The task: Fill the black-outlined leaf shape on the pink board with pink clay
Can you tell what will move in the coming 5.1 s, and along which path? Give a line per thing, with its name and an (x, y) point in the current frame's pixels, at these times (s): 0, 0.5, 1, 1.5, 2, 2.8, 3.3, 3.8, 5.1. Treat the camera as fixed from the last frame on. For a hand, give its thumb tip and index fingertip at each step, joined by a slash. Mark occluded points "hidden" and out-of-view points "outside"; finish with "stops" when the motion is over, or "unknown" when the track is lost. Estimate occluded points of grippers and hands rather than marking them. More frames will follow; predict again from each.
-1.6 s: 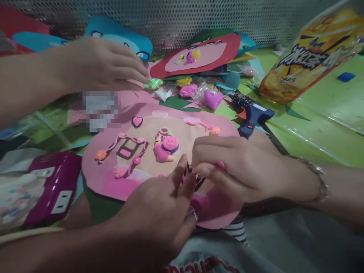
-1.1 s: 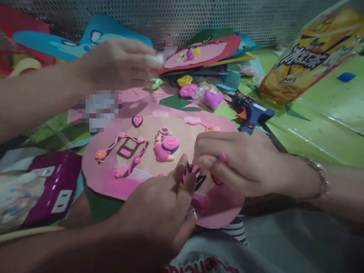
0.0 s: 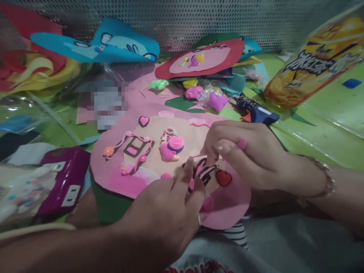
pink clay lump: (242, 144) (225, 154) (228, 154) (228, 154) (226, 152) (230, 149) (232, 153) (232, 151) (234, 163)
left hand: (193, 206)/(204, 183) (199, 207)/(197, 189) (198, 208)/(199, 183) (193, 206)/(203, 180) (197, 205)/(200, 181) (198, 208)/(194, 171) (198, 207)/(193, 172) stops
right hand: (217, 140)/(219, 163) (202, 154)/(206, 170) (203, 157)/(208, 172) (205, 158)/(210, 173) (203, 153)/(207, 168) (207, 149)/(207, 164) (207, 156)/(216, 172) (209, 151)/(217, 172) (205, 166)/(214, 187)

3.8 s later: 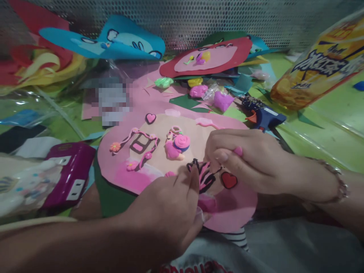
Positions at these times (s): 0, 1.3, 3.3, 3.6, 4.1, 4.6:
pink clay lump: (238, 151) (240, 162) hidden hidden hidden hidden
small clear bag of black clay: hidden hidden (205, 198) (204, 189) (199, 188) (201, 193)
left hand: (198, 207)/(196, 175) (192, 203)/(198, 174) (206, 193)/(211, 201) (207, 179)/(209, 187) (206, 178)/(203, 180) (217, 181)/(209, 193)
right hand: (215, 150)/(222, 171) (211, 165)/(218, 186) (217, 146)/(211, 147) (215, 164)/(209, 173) (206, 168)/(202, 170) (208, 171)/(204, 175)

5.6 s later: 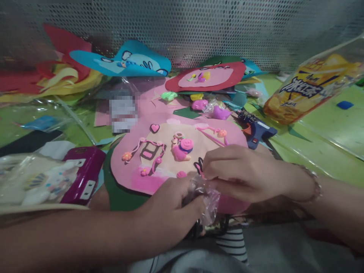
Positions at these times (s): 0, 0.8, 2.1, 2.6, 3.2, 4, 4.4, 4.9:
small clear bag of black clay: (204, 200) (210, 211) (230, 246) (219, 237) (213, 214) (208, 172) (214, 174) (209, 178)
left hand: (210, 199)/(209, 214) (211, 214)/(206, 216) (224, 237)/(217, 256) (212, 214)/(209, 232) (190, 202)/(210, 200) (191, 164)/(200, 187) (188, 163)/(197, 186) (207, 171)/(197, 192)
right hand: (211, 184)/(211, 190) (223, 203)/(238, 214) (234, 247)/(255, 248) (230, 221)/(243, 239) (229, 216)/(237, 229) (211, 166)/(217, 178) (224, 172)/(216, 181) (210, 169)/(208, 179)

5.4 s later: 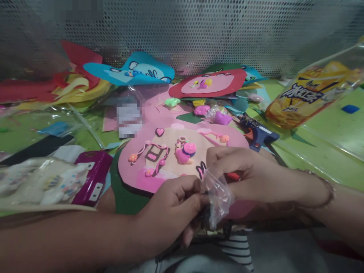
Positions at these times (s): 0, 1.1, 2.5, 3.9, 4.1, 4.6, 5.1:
small clear bag of black clay: (215, 199) (227, 225) (211, 184) (212, 180) (211, 183) (236, 250) (235, 249)
left hand: (220, 195)/(207, 208) (209, 218)/(200, 239) (204, 181)/(202, 201) (202, 180)/(201, 191) (202, 180)/(203, 186) (207, 232)/(229, 237) (208, 230)/(230, 243)
right hand: (208, 197)/(211, 197) (217, 215)/(222, 222) (210, 176)/(211, 181) (208, 152)/(207, 158) (208, 149)/(201, 154) (207, 159)/(200, 156) (204, 152)/(210, 157)

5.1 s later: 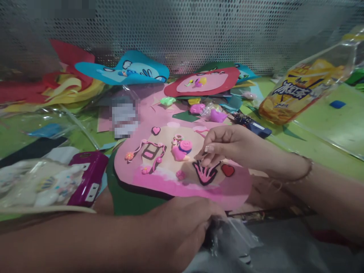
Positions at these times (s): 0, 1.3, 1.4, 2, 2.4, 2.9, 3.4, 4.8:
small clear bag of black clay: (230, 239) (231, 250) (229, 251) (228, 251) (229, 251) (227, 250) (222, 250) hidden
left hand: (205, 223)/(225, 234) (204, 242)/(226, 246) (203, 240)/(225, 246) (202, 240)/(225, 243) (202, 242)/(225, 246) (200, 241)/(224, 243) (194, 247)/(215, 251) (208, 236)/(228, 220)
right hand: (199, 148)/(205, 153) (204, 164)/(210, 156) (203, 158)/(206, 156) (205, 163)/(211, 156) (203, 153)/(205, 155) (203, 152)/(200, 156) (207, 156)/(209, 153) (205, 155)/(210, 151)

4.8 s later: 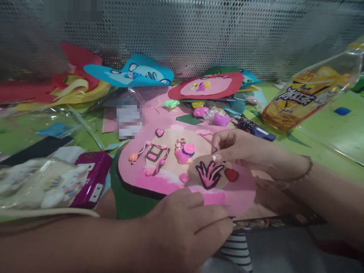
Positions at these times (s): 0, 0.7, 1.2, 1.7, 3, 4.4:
left hand: (212, 243)/(232, 227) (214, 231)/(213, 204) (211, 229)/(214, 209) (208, 231)/(212, 209) (207, 233)/(213, 211) (211, 215)/(209, 190)
right hand: (209, 159)/(214, 155) (209, 167)/(204, 169) (212, 165)/(202, 171) (213, 163)/(206, 168) (208, 171)/(204, 177) (214, 167)/(207, 177)

